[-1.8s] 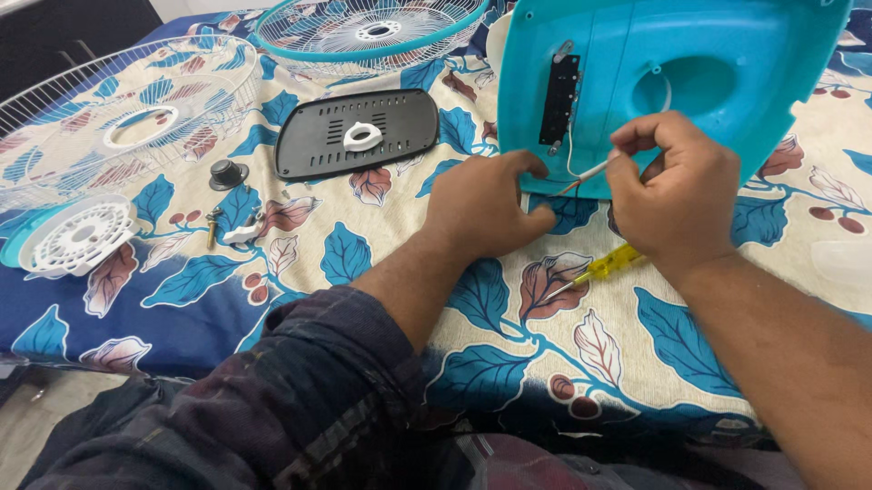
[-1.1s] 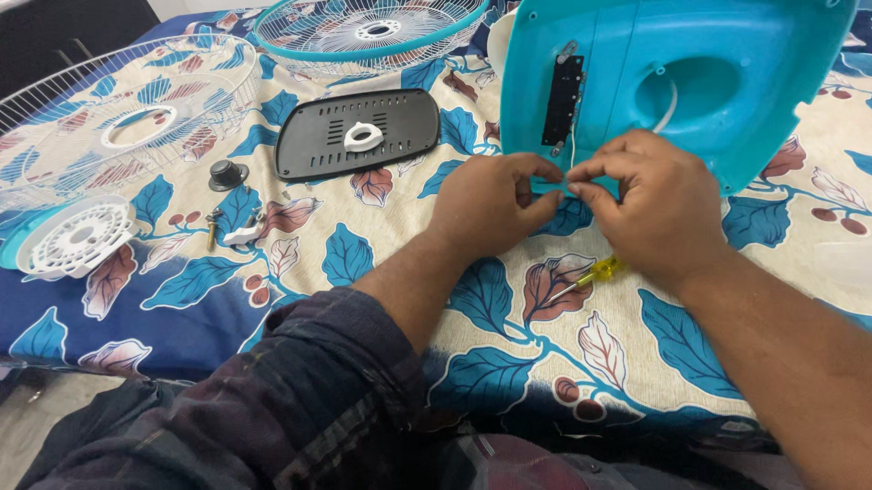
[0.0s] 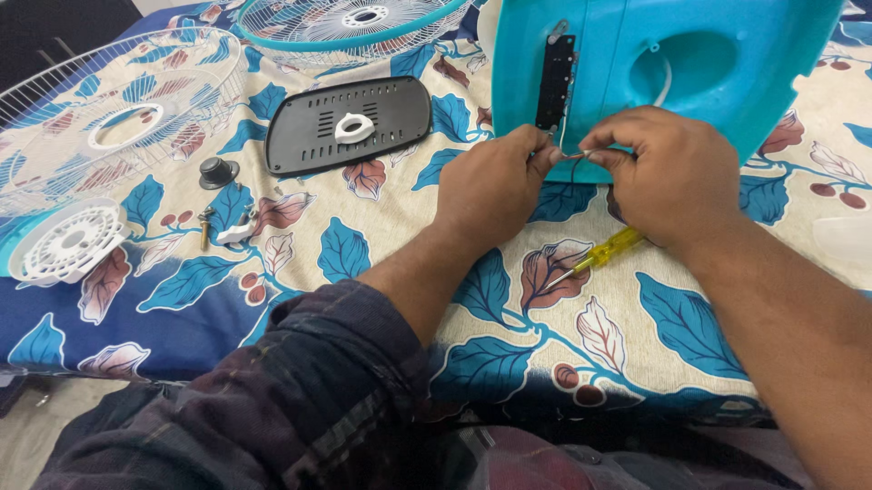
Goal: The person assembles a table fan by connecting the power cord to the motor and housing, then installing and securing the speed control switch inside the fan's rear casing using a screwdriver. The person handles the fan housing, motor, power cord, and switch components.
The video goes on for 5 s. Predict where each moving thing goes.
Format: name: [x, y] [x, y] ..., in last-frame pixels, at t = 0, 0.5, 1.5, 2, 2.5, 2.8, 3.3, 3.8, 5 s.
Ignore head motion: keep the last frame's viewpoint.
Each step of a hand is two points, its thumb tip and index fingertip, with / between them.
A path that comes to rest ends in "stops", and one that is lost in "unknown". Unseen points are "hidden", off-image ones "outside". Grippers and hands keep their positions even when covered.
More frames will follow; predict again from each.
left hand: [558, 152]/[545, 148] [560, 152]/[549, 152] [550, 156]/[549, 148] [558, 156]/[545, 154] [548, 154]/[534, 158] [543, 155]/[535, 134] [564, 171]/[548, 166] [556, 156]/[537, 169] [554, 132]/[524, 180]
right hand: [590, 156]/[590, 148] [563, 173]/[572, 156] [572, 174]/[585, 159] [574, 167]/[582, 155] [584, 196]/[571, 186] [571, 182]/[578, 160] [581, 192]/[581, 135] [562, 180]/[567, 172] [565, 167]/[578, 161]

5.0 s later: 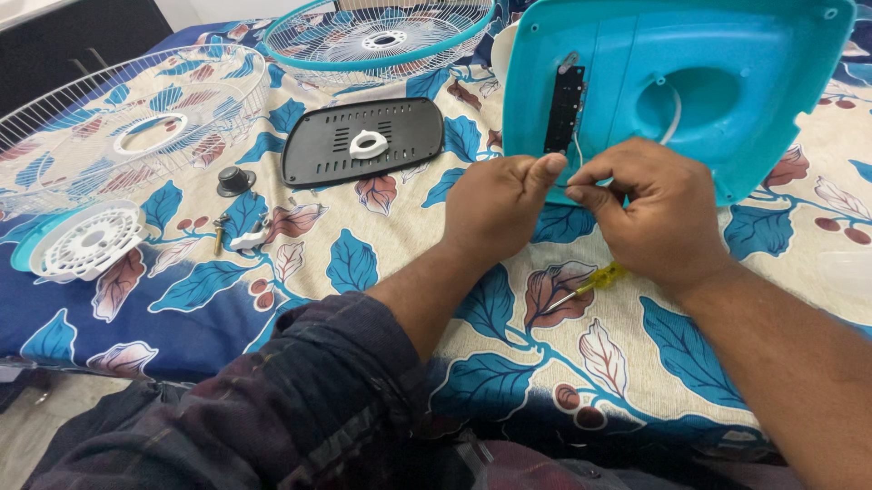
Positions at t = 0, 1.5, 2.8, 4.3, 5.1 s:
left hand: [557, 156]/[527, 200] [569, 177]/[564, 165] [564, 170]/[556, 168] [559, 172]/[555, 167] [561, 161]/[543, 187]
right hand: [567, 190]/[580, 185] [580, 178]/[595, 174] [575, 191]/[585, 183] [574, 189]/[586, 184] [565, 201]/[570, 183]

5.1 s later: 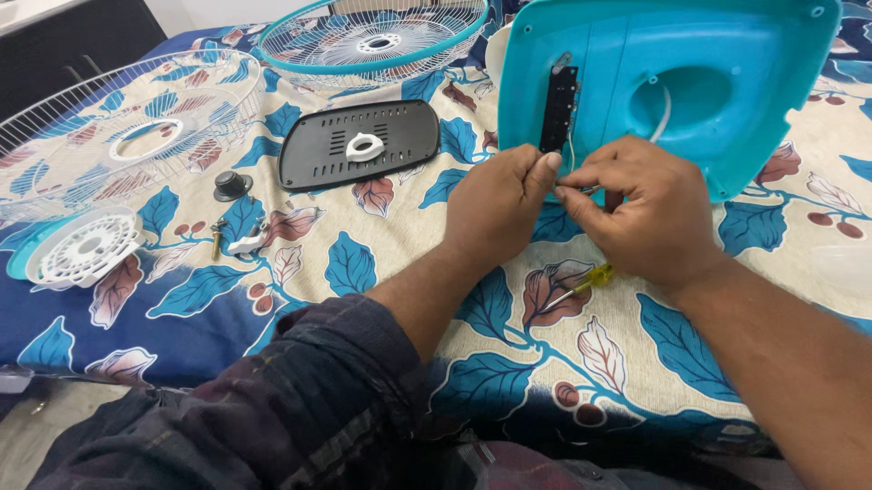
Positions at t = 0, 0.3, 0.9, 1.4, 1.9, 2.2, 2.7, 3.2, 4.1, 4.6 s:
left hand: [557, 159]/[539, 185] [509, 125]/[492, 157] [502, 136]/[485, 143] [505, 140]/[486, 146] [504, 139]/[485, 146] [505, 138]/[486, 146] [506, 141]/[487, 147] [506, 141]/[487, 147] [508, 144]/[487, 147] [555, 202]/[553, 176]
right hand: [562, 199]/[566, 181] [587, 145]/[597, 140] [577, 137]/[590, 141] [575, 135]/[588, 137] [565, 139]/[581, 137] [564, 143]/[584, 113] [560, 148]/[583, 123] [571, 138]/[578, 129] [575, 143]/[584, 116] [586, 201]/[577, 174]

